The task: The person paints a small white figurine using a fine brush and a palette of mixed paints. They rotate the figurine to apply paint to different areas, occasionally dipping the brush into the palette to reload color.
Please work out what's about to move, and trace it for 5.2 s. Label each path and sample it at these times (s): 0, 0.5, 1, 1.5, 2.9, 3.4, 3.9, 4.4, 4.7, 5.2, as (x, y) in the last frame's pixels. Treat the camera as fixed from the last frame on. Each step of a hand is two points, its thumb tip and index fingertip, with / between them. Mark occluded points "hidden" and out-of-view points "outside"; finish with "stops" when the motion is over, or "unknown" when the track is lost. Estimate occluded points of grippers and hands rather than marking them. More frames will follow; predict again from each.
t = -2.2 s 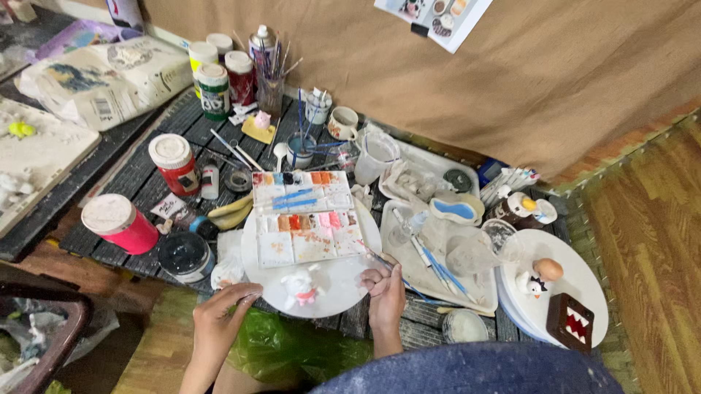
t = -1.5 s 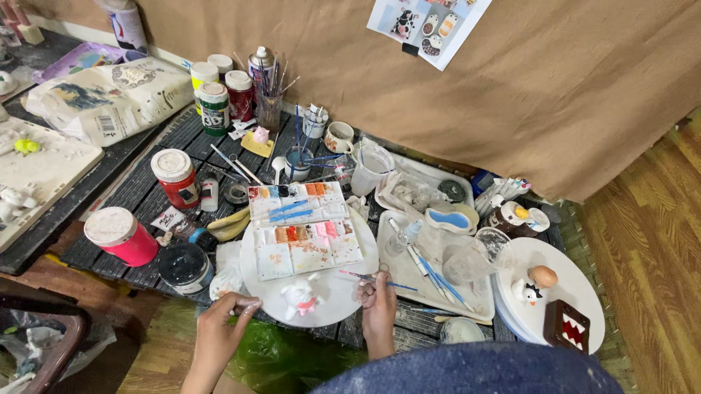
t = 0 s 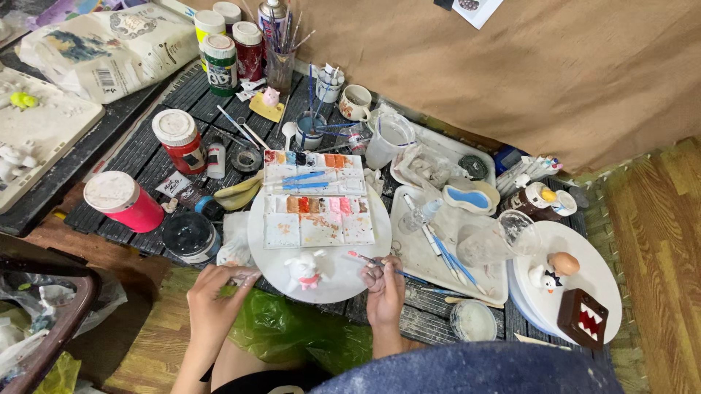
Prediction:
blue-handled fine paintbrush: (388, 268) (390, 267) (397, 249) (390, 215) (396, 216) (395, 219) (396, 219) (398, 219) (401, 220) (400, 227)
left hand: (252, 280)/(247, 269) (258, 281)/(257, 271) (273, 280)/(267, 255) (273, 279)/(270, 253) (268, 273)/(263, 251) stops
right hand: (391, 265)/(384, 260) (388, 266)/(386, 260) (395, 245)/(388, 241) (385, 211)/(379, 212) (393, 212)/(390, 213) (386, 216)/(385, 215) (390, 217)/(388, 217) (394, 217)/(394, 217) (397, 216)/(395, 219) (390, 224)/(393, 221)

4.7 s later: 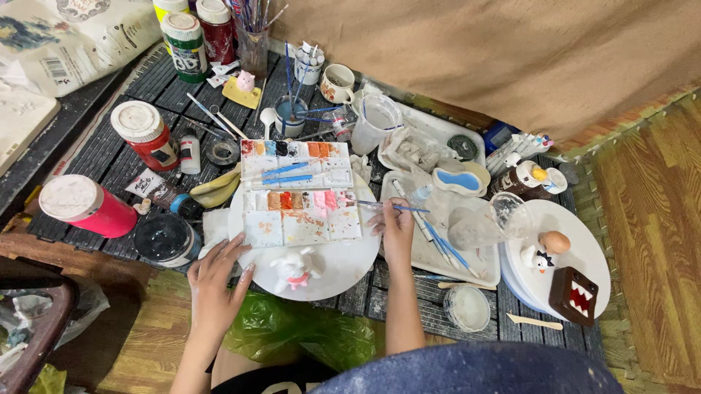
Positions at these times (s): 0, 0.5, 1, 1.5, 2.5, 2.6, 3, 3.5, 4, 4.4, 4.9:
blue-handled fine paintbrush: (392, 206) (391, 213) (389, 208) (395, 210) (420, 209) (402, 177) (310, 102) (301, 109) (325, 113) stops
left hand: (252, 271)/(245, 249) (252, 271)/(245, 249) (251, 271)/(244, 249) (251, 270)/(244, 249) (248, 272)/(241, 248) (244, 270)/(240, 256) (214, 279)/(211, 270) (254, 283)/(253, 260) (278, 289)/(283, 255) (286, 285)/(291, 251) (290, 280)/(288, 265)
right hand: (388, 202)/(386, 205) (380, 210)/(384, 208) (379, 206)/(382, 205) (390, 209)/(392, 207) (412, 198)/(410, 198) (396, 173)/(392, 170) (298, 103)/(306, 100) (294, 114)/(302, 110) (358, 253)/(350, 236) (333, 287)/(324, 260) (336, 287)/(329, 262)

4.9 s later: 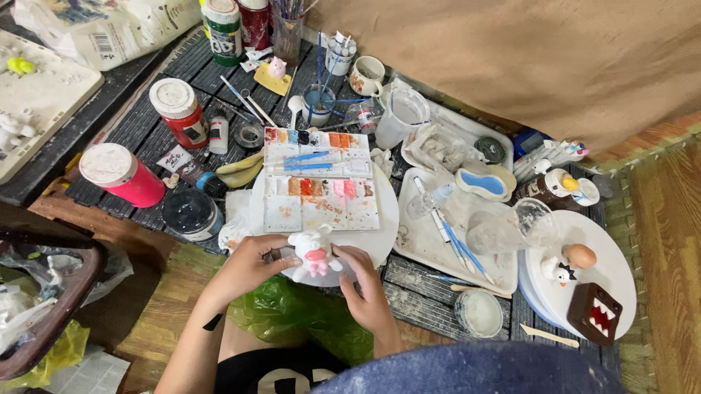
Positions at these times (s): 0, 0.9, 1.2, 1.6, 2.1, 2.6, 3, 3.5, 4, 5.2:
small white and pink figurine: (312, 252) (331, 256) stops
left hand: (296, 264)/(296, 248) (313, 270)/(322, 241) (312, 268)/(319, 238) (309, 256)/(311, 250) (308, 257)/(316, 243) (308, 265)/(317, 242) (310, 267)/(322, 235) (299, 267)/(309, 241) (275, 274)/(268, 268) (334, 300)/(347, 284)
right hand: (342, 275)/(336, 250) (352, 281)/(352, 252) (347, 276)/(348, 248) (344, 275)/(349, 247) (345, 269)/(355, 253) (340, 271)/(351, 262) (341, 268)/(351, 260) (344, 272)/(352, 265) (356, 275)/(360, 269) (356, 283)/(344, 280)

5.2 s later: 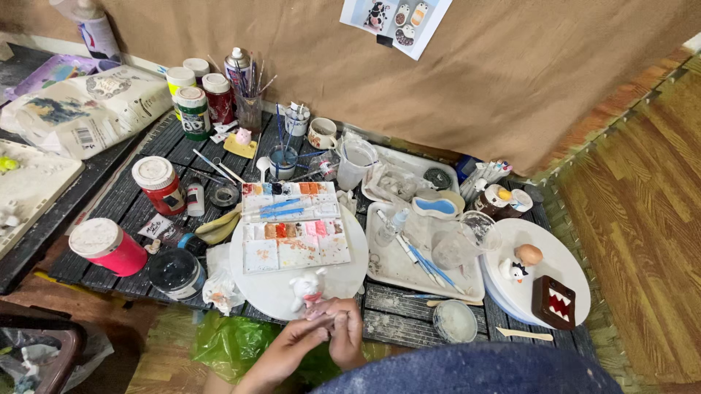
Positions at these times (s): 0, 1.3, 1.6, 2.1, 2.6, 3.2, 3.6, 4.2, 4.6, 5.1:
left hand: (323, 335)/(334, 319) (241, 317)/(239, 323) (228, 310)/(234, 322) (264, 312)/(270, 307) (285, 311)/(309, 303) (304, 330)/(307, 303) (264, 304)/(266, 305) (286, 308)/(297, 294) (314, 324)/(325, 301) (314, 329)/(327, 302)
right hand: (340, 313)/(328, 312) (396, 289)/(388, 306) (393, 287)/(388, 280) (374, 292)/(374, 284) (308, 304)/(314, 290) (337, 300)/(337, 296) (381, 280)/(377, 275) (332, 299)/(335, 286) (326, 308)/(328, 300) (339, 306)/(338, 312)

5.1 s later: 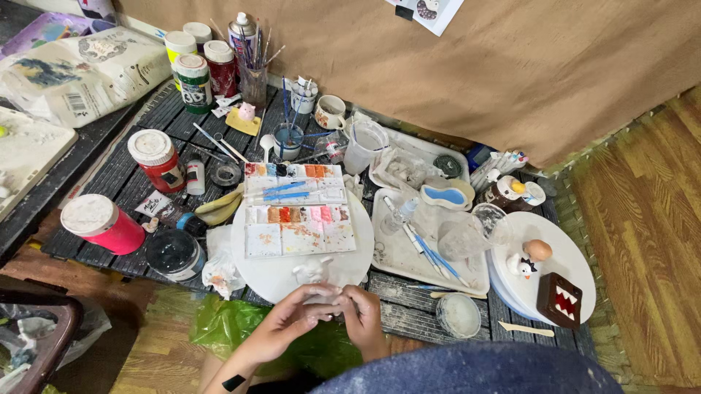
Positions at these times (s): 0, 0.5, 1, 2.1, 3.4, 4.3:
left hand: (315, 319)/(329, 292) (325, 326)/(334, 293) (301, 311)/(308, 289) (257, 285)/(258, 279) (242, 276)/(244, 277) (256, 154)/(257, 153)
right hand: (340, 295)/(339, 300) (344, 297)/(337, 307) (329, 323)/(324, 325) (378, 258)/(381, 245) (296, 149)/(291, 143) (326, 117)/(323, 101)

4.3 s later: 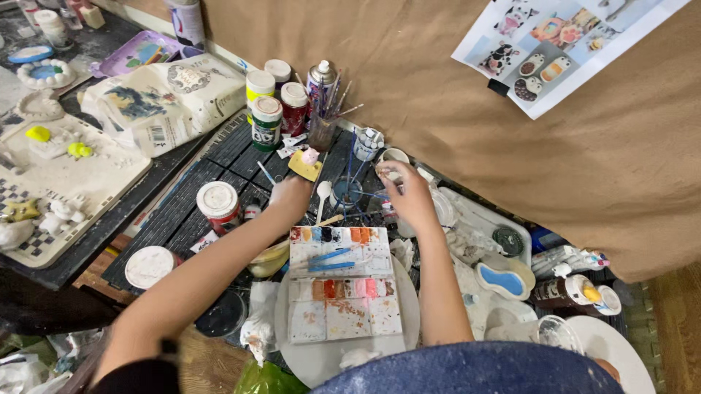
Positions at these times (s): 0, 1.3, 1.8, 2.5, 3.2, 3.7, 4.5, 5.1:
white-handled fine paintbrush: hidden (382, 175) (359, 177) (353, 224) (355, 225) (357, 222) (357, 225) (357, 228)
left hand: (302, 197)/(304, 195) (309, 219)/(308, 214) (230, 286)/(231, 268) (275, 306)/(276, 286) stops
right hand: (384, 181)/(383, 165) (386, 172)/(375, 177) (353, 178)/(357, 177) (346, 225)/(348, 221) (351, 223)/(353, 221) (354, 220)/(354, 218) (352, 223)/(351, 222) (355, 227)/(353, 225)

